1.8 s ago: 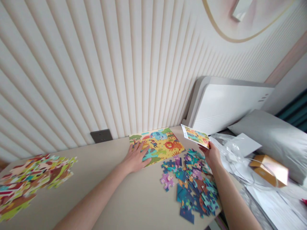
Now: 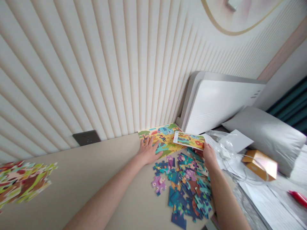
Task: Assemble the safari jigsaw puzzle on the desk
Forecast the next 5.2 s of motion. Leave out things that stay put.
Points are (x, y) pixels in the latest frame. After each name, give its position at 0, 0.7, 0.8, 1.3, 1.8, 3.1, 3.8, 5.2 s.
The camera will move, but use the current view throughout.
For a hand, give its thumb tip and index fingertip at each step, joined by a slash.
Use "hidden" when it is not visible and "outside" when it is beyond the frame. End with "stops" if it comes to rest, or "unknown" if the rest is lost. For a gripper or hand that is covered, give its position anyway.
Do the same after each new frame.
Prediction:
folded puzzle picture card: (189, 141) (189, 141) (189, 141) (188, 134) (147, 150) (106, 135) (100, 138) (100, 138)
pile of dark blue puzzle pieces: (186, 184) (186, 184) (186, 184) (186, 184) (186, 184) (184, 182) (180, 189) (148, 215)
left hand: (163, 152)/(159, 141) (165, 152)/(161, 140) (165, 151)/(161, 140) (162, 148)/(161, 139) (128, 164)/(129, 171) (90, 147)/(85, 142) (188, 217)/(178, 171) unknown
right hand: (204, 144)/(200, 143) (203, 143)/(199, 144) (203, 143)/(199, 144) (204, 139)/(199, 139) (176, 153)/(173, 153) (191, 172)/(193, 159) (181, 174)/(185, 161) (156, 190)/(163, 173)

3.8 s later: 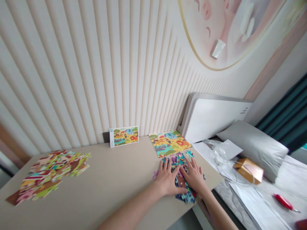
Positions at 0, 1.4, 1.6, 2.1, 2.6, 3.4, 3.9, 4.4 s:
pile of dark blue puzzle pieces: (181, 175) (159, 191) (146, 196) (133, 196) (135, 188) (138, 186) (132, 187) (130, 185)
right hand: (182, 167)/(185, 159) (164, 176)/(169, 166) (154, 180)/(160, 169) (138, 178)/(140, 165) (152, 176)/(151, 166) (192, 179)/(190, 175) (162, 186)/(161, 173) (154, 186)/(152, 175)

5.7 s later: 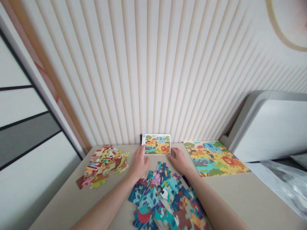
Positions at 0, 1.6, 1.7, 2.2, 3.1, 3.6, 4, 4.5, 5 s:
folded puzzle picture card: (156, 144) (157, 152) (157, 152) (148, 138) (162, 140) (161, 146) (163, 144) (161, 141) (159, 140)
left hand: (147, 156)/(146, 145) (149, 159)/(139, 143) (149, 158)/(144, 145) (136, 140)/(136, 136) (147, 149)/(148, 136) (149, 145)/(150, 143) (150, 151)/(148, 154) (148, 154)/(146, 145) (148, 155)/(148, 146)
right hand: (169, 155)/(169, 150) (173, 154)/(174, 157) (173, 154)/(174, 157) (172, 151)/(172, 152) (178, 144)/(178, 148) (175, 145)/(174, 143) (175, 145)/(175, 146) (173, 146)/(173, 146) (174, 147)/(175, 142)

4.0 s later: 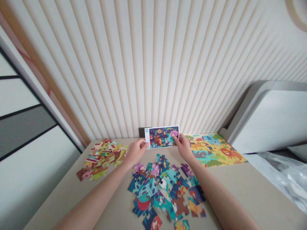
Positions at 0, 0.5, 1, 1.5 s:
left hand: (149, 144)/(147, 147) (147, 147)/(145, 138) (147, 147)/(148, 139) (153, 176)/(156, 165)
right hand: (174, 138)/(174, 139) (172, 139)/(172, 139) (173, 140)/(174, 135) (167, 176)/(164, 167)

